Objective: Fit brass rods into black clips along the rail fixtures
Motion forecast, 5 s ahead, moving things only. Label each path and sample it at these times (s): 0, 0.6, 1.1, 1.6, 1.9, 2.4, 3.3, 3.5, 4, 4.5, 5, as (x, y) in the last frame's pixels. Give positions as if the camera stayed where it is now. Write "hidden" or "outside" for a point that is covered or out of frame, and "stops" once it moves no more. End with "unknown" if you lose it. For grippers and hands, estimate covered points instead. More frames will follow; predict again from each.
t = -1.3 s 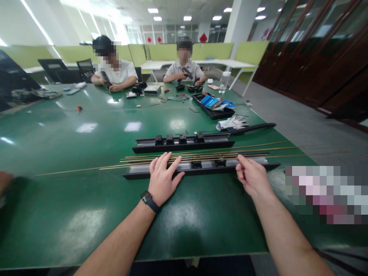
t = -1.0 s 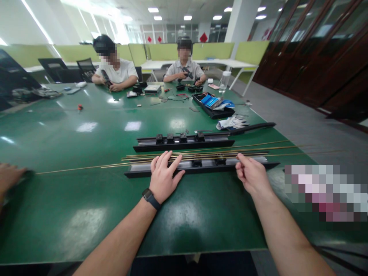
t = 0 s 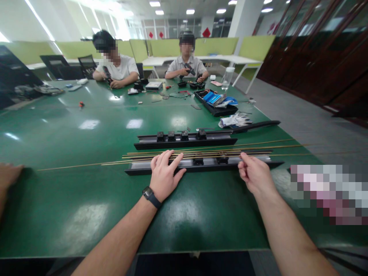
thin brass rod: (218, 157) (218, 158) (218, 158) (220, 158) (220, 158) (222, 158) (225, 157) (225, 158) (226, 158) (227, 158) (230, 158)

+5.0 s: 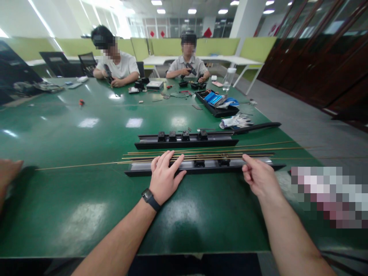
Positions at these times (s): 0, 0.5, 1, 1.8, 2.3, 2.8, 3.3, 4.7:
thin brass rod: (231, 159) (232, 158) (232, 158) (234, 158) (235, 158) (236, 159) (237, 159) (239, 159)

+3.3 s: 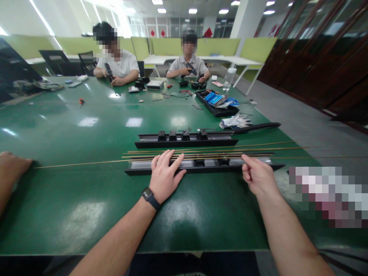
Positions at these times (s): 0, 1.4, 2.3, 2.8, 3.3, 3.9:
thin brass rod: (236, 158) (238, 158) (240, 158) (242, 158) stops

